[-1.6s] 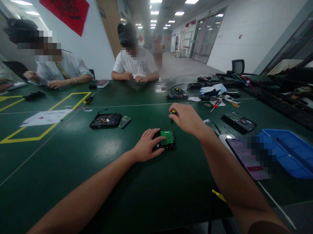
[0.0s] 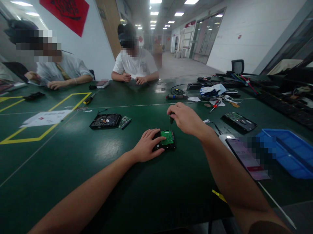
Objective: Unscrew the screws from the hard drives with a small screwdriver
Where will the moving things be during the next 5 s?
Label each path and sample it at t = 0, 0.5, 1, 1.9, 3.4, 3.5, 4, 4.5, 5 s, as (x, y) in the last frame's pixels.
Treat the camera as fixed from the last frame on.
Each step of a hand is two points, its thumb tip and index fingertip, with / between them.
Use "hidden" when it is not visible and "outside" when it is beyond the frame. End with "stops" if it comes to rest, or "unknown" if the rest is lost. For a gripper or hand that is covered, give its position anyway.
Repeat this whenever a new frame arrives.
right hand: (174, 114)/(168, 115) (173, 115)/(169, 113) (171, 115)/(169, 113) (169, 118)/(168, 117) (170, 116)/(170, 113) (169, 115)/(170, 113) (170, 114)/(168, 114) (170, 114)/(168, 116) (172, 113)/(169, 115)

